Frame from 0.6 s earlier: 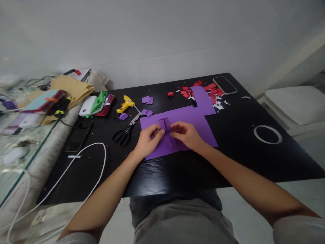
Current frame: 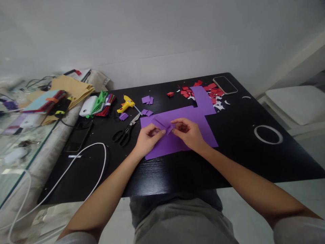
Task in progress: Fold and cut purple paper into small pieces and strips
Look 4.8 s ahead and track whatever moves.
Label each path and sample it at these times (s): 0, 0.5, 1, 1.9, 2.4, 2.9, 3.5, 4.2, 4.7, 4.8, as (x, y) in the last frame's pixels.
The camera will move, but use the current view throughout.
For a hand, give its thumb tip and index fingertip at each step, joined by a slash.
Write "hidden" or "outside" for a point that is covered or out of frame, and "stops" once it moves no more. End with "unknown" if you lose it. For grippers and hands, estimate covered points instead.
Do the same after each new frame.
left hand: (166, 131)/(163, 134) (166, 130)/(163, 135) (165, 129)/(162, 130) (164, 131)/(164, 127) (163, 132)/(163, 126) (164, 130)/(162, 129) (168, 132)/(162, 134) stops
right hand: (170, 130)/(170, 124) (169, 132)/(168, 124) (170, 132)/(168, 131) (174, 132)/(168, 131) (171, 135)/(169, 122) (166, 138)/(166, 128) (168, 131)/(169, 128) stops

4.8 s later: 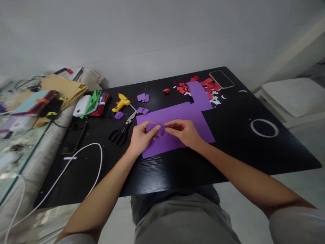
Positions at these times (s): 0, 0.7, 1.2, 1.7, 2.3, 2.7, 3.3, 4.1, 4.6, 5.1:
folded purple paper strip: (157, 129) (160, 130) (162, 132) (163, 134) (162, 128) (167, 131) (165, 131) (166, 131) (169, 126) (174, 124)
left hand: (162, 126)/(158, 130) (164, 127)/(160, 128) (163, 129)/(160, 134) (166, 133)/(163, 131) (146, 118)/(148, 123) (168, 132)/(162, 136) (166, 132)/(160, 134) (166, 129)/(159, 135) (142, 123)/(141, 126) (120, 137)/(116, 136)
right hand: (164, 130)/(164, 126) (164, 129)/(165, 129) (164, 132)/(165, 134) (163, 133)/(164, 136) (164, 131)/(166, 133) (165, 127)/(168, 129) (163, 129)/(167, 133) (164, 127)/(166, 133) (166, 123)/(172, 127) (165, 127)/(172, 125)

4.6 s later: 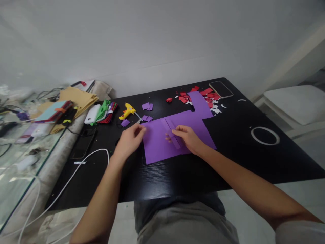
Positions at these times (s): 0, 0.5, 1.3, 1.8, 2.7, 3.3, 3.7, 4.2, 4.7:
black-handled scissors: (138, 123) (130, 134) (141, 149) (148, 147) (150, 148) (150, 147) (150, 148) (150, 148) (144, 128)
folded purple paper strip: (172, 133) (176, 131) (170, 131) (167, 130) (166, 136) (165, 137) (167, 138) (166, 137) (172, 139)
left hand: (147, 130)/(146, 132) (126, 143)/(122, 142) (140, 164)/(135, 159) (143, 156)/(139, 153) (145, 156)/(142, 156) (143, 157)/(140, 159) (144, 156)/(139, 160) (145, 157)/(139, 161) (148, 140)/(141, 145)
right hand: (169, 130)/(174, 134) (168, 134)/(174, 132) (169, 133)/(170, 130) (168, 134)/(169, 131) (166, 138)/(167, 136) stops

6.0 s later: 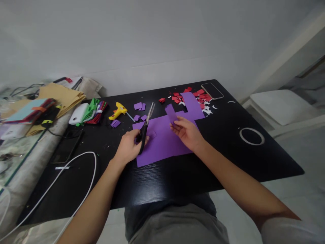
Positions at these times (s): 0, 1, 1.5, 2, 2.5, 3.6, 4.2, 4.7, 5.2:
black-handled scissors: (145, 126) (155, 136) (155, 136) (155, 135) (155, 135) (146, 130) stops
folded purple paper strip: (172, 115) (166, 121) (167, 120) (167, 120) (166, 120) (162, 135) (159, 138) stops
left hand: (148, 137)/(142, 141) (149, 146)/(148, 143) (150, 146)/(147, 145) (149, 146)/(145, 147) (150, 146)/(144, 149) (140, 139)/(138, 135) (156, 140)/(155, 142) (155, 139)/(155, 141) (159, 141)/(156, 145)
right hand: (174, 122)/(177, 118) (170, 125)/(172, 122) (170, 123)/(172, 121) (171, 123)/(172, 121) (170, 124)/(172, 121) (164, 137)/(166, 133) (159, 140)/(160, 133) stops

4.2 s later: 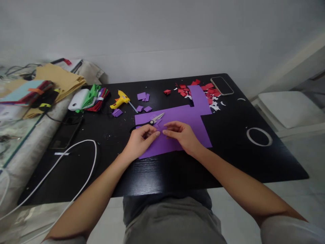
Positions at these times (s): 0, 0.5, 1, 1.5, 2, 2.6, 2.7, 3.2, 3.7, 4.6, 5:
black-handled scissors: (150, 123) (150, 123) (150, 123) (150, 123) (150, 123) (150, 123) (150, 123) (150, 123) (150, 123) (151, 122) (158, 121)
folded purple paper strip: (162, 131) (161, 131) (162, 132) (162, 131) (162, 130) (162, 130) (161, 130) (161, 130) (166, 130) (173, 120) (175, 115)
left hand: (159, 133)/(157, 135) (158, 131)/(157, 134) (162, 134)/(159, 138) (161, 134)/(159, 137) (160, 133)/(161, 135) (160, 133)/(161, 136) (159, 133)/(160, 136) (159, 133)/(159, 133) (161, 133)/(159, 136) (142, 130)/(140, 127) (152, 132)/(151, 129)
right hand: (163, 133)/(164, 126) (162, 132)/(165, 126) (162, 133)/(165, 126) (162, 133)/(163, 126) (161, 133)/(163, 130) (162, 132)/(163, 130) (161, 132)/(163, 130) (161, 132)/(162, 130) (164, 130)/(165, 129) (173, 118)/(175, 116) (177, 114)/(179, 112)

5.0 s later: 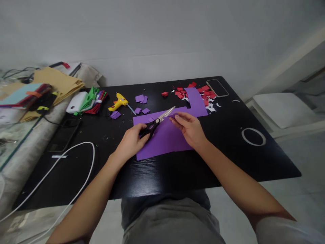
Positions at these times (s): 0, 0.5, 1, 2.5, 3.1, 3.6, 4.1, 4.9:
left hand: (150, 133)/(149, 131) (156, 137)/(147, 135) (146, 138)/(145, 137) (149, 138)/(144, 139) (149, 138)/(144, 139) (149, 138)/(145, 140) stops

